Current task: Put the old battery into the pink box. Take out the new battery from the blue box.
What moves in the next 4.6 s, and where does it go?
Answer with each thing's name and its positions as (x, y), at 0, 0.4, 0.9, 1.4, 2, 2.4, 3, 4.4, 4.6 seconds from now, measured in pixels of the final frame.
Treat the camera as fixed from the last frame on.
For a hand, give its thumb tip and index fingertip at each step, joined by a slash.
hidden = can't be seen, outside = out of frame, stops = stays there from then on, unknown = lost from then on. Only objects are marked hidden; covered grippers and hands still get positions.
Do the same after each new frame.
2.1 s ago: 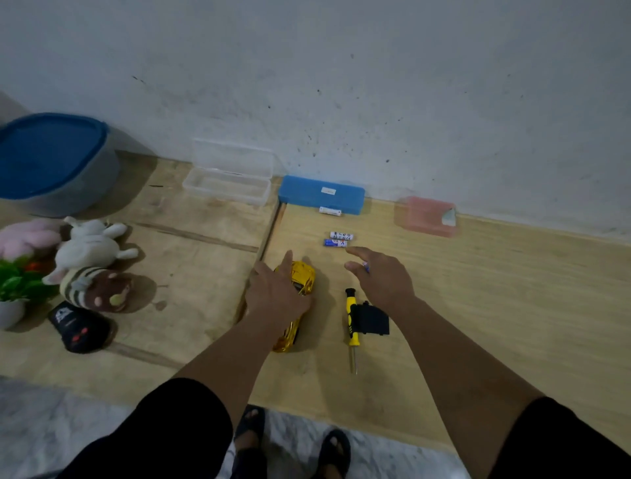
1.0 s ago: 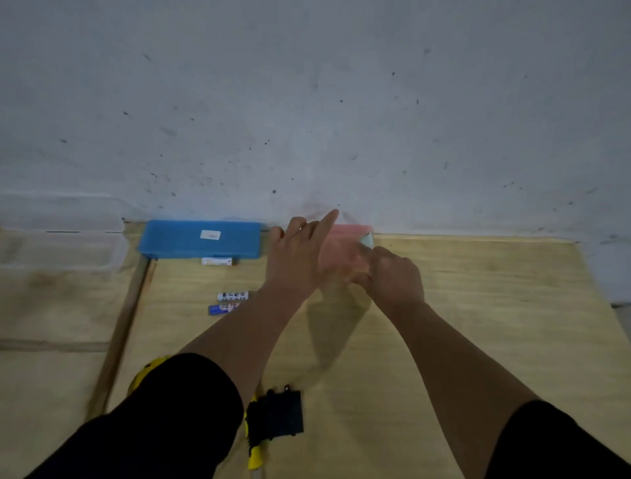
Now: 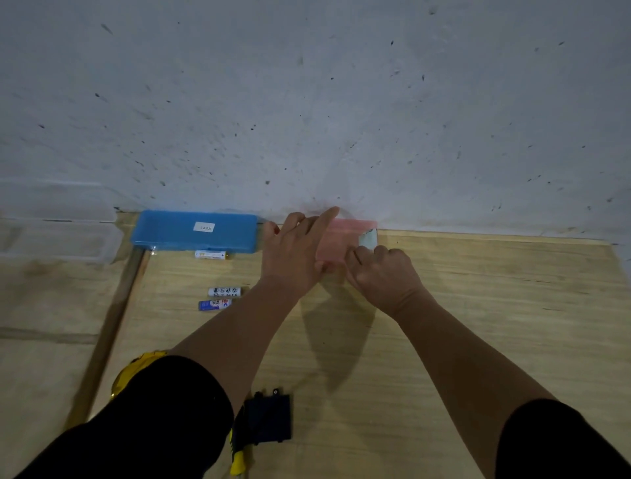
pink plastic box: (346, 241) (349, 240) (348, 230) (348, 227) (354, 240) (346, 245) stops
left hand: (333, 254)/(332, 197) (321, 259)/(335, 203) (335, 268)/(333, 186) (328, 273)/(327, 186) (332, 276)/(332, 190) (317, 270)/(328, 223) (333, 249)/(325, 200) (187, 250)/(176, 198) (185, 248)/(176, 193)
right hand: (364, 267)/(367, 258) (366, 248)/(373, 243) (339, 250)/(345, 242) (316, 248)/(322, 238) (360, 252)/(357, 221) (357, 258)/(362, 227) (352, 258)/(353, 243) (193, 299)/(208, 270) (190, 296)/(211, 266)

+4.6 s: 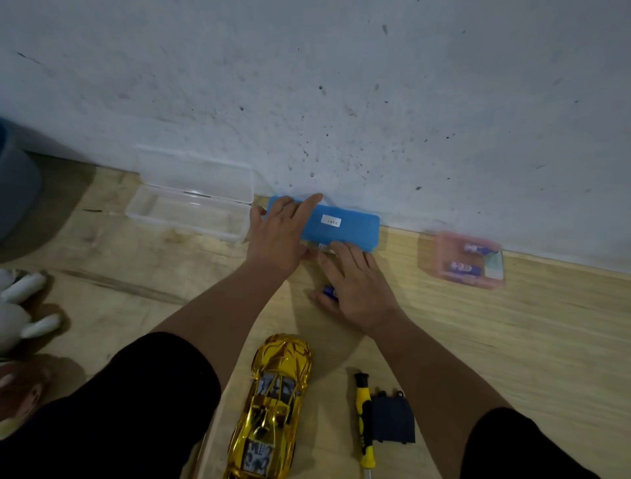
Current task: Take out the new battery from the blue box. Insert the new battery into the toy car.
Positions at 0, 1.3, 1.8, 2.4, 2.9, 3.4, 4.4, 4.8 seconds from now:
gold toy car: (271, 407) (271, 407) (271, 407) (280, 408) (279, 405) (258, 412) (270, 422) (275, 423)
blue and white battery: (330, 293) hidden hidden hidden (345, 458) (332, 461) (328, 451) (324, 440)
left hand: (310, 239)/(314, 186) (313, 246)/(319, 185) (304, 290)/(307, 218) (307, 428)/(284, 349) (286, 429)/(275, 342) (257, 428)/(260, 339) outside/(178, 334) outside/(248, 362)
right hand: (313, 287)/(327, 260) (330, 273)/(338, 259) (328, 313)/(355, 314) (326, 427)/(335, 364) (303, 444)/(300, 369) (270, 447)/(286, 364) outside/(304, 399) (301, 476)/(304, 378)

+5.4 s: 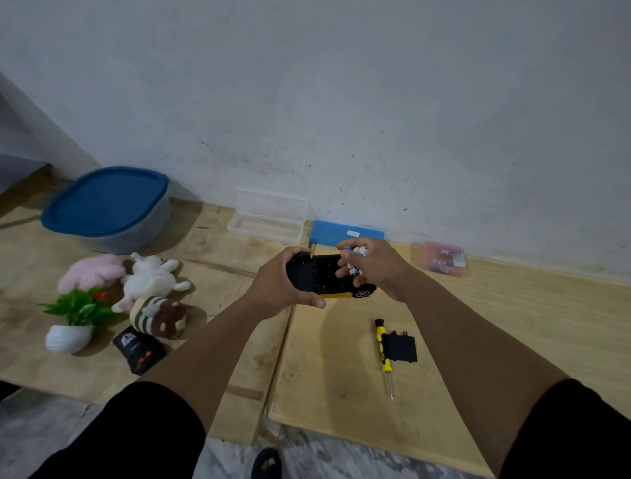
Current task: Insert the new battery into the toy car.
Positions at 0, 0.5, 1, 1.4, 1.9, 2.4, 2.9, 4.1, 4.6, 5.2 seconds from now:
gold toy car: (328, 275) (323, 252) (330, 249) (335, 237) (338, 236) (334, 233) (330, 228) (329, 229) (329, 232) (327, 227)
blue and white battery: (353, 269) (340, 254) (327, 241) (332, 238) (331, 236) (326, 233) (322, 228) (322, 228) (322, 231) (320, 225)
white patterned battery: (359, 251) (338, 228) (342, 221) (345, 217) (351, 226) (347, 208) (342, 224) (330, 229) stops
white battery: hidden hidden hidden hidden hidden (361, 200) (358, 204) (352, 213) (350, 216) (345, 207)
left hand: (326, 306)/(310, 254) (312, 277)/(311, 229) (323, 271)/(320, 228) (335, 259)/(323, 218) (335, 256)/(323, 216) (331, 255)/(319, 215) (326, 249)/(314, 211) (321, 250)/(316, 209) (321, 254)/(316, 212) (320, 246)/(312, 208)
right hand: (342, 252)/(338, 250) (312, 240)/(321, 238) (323, 229)/(329, 226) (325, 223)/(329, 222) (333, 227)/(328, 222) (339, 198)/(332, 193) (333, 211)/(341, 208) (327, 238)/(332, 203) (322, 231)/(332, 214) (337, 205)/(336, 194)

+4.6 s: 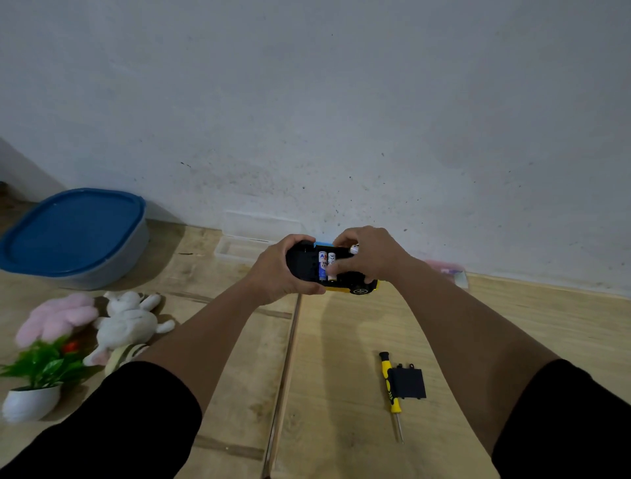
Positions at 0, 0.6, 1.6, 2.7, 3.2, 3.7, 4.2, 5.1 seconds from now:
gold toy car: (331, 268) (328, 261) (323, 250) (342, 265) (340, 259) (340, 264) (346, 269) (345, 253)
blue and white battery: (322, 266) (320, 258) (316, 249) (334, 262) (332, 256) (330, 261) (336, 267) (342, 248)
white patterned battery: (331, 266) (328, 259) (325, 249) (343, 265) (342, 258) (339, 263) (345, 269) (350, 252)
white battery: (354, 249) (348, 238) (334, 247) (352, 267) (351, 260) (348, 267) (354, 272) (358, 256)
left hand: (323, 292)/(316, 243) (321, 282)/(310, 237) (320, 274)/(307, 230) (331, 290)/(327, 235) (329, 283)/(327, 230) (325, 287)/(328, 235) (332, 294)/(333, 242) (335, 260)/(315, 220)
right hand: (324, 268)/(333, 245) (339, 236)/(337, 223) (333, 280)/(329, 231) (334, 243)/(330, 242) (332, 259)/(328, 242) (343, 255)/(336, 250) (347, 257)/(344, 252) (352, 276)/(359, 226)

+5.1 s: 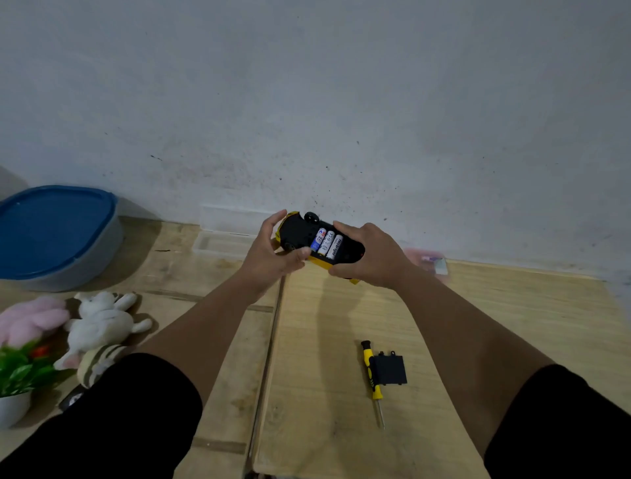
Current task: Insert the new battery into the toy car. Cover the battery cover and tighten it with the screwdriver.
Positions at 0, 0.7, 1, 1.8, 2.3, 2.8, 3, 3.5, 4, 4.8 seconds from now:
gold toy car: (321, 244) (336, 311) (337, 331) (340, 334) (345, 330) (352, 319) (352, 319) (356, 321) (357, 313) (357, 307)
black battery cover: (388, 369) (388, 369) (388, 369) (391, 365) (378, 302) (357, 314) (356, 313) (362, 315) (361, 308) (358, 303)
blue and white battery: (318, 239) (330, 303) (333, 323) (337, 324) (342, 320) hidden hidden hidden hidden hidden
white patterned battery: (326, 243) (336, 310) (337, 330) (340, 332) (345, 328) hidden hidden hidden hidden hidden
white battery: (334, 247) (340, 316) (341, 338) (342, 340) (347, 337) hidden hidden hidden hidden hidden
left hand: (312, 251)/(290, 212) (317, 296)/(314, 267) (321, 313)/(317, 287) (326, 310)/(326, 289) (331, 304)/(333, 284) (337, 290)/(337, 272) (337, 290)/(337, 272) (343, 291)/(345, 272) (341, 285)/(342, 265) (344, 284)/(342, 258)
right hand: (329, 267)/(335, 216) (387, 368)/(376, 306) (389, 383)/(380, 349) (391, 354)/(388, 348) (378, 289)/(376, 287) (354, 298)/(352, 295) (351, 298)/(349, 294) (356, 299)/(354, 298) (355, 297)/(351, 290) (354, 289)/(341, 259)

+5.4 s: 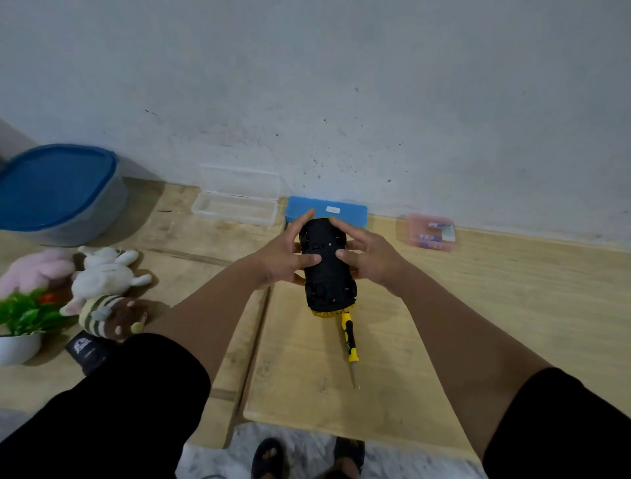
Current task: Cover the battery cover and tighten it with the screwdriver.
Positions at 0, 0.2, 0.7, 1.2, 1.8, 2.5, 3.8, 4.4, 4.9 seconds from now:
gold toy car: (328, 266) (320, 269) (312, 273) (299, 294) (301, 292) stops
yellow and black screwdriver: (351, 345) (351, 345) (351, 345) (348, 338) (350, 237) (341, 237) (314, 226) (303, 225) (304, 221)
black battery cover: (328, 265) (320, 267) (312, 271) (300, 291) (302, 289) (298, 284) stops
left hand: (324, 259)/(317, 213) (314, 258)/(318, 223) (306, 260)/(314, 236) (295, 282)/(308, 253) (297, 280)/(309, 249) (293, 276)/(304, 246) (294, 274)/(306, 243) stops
right hand: (336, 251)/(330, 218) (333, 254)/(325, 235) (326, 254)/(318, 244) (346, 331)/(342, 297) (356, 235)/(394, 194) (345, 236)/(377, 198) (303, 223)/(313, 220) (293, 228)/(308, 222) (292, 224)/(311, 219)

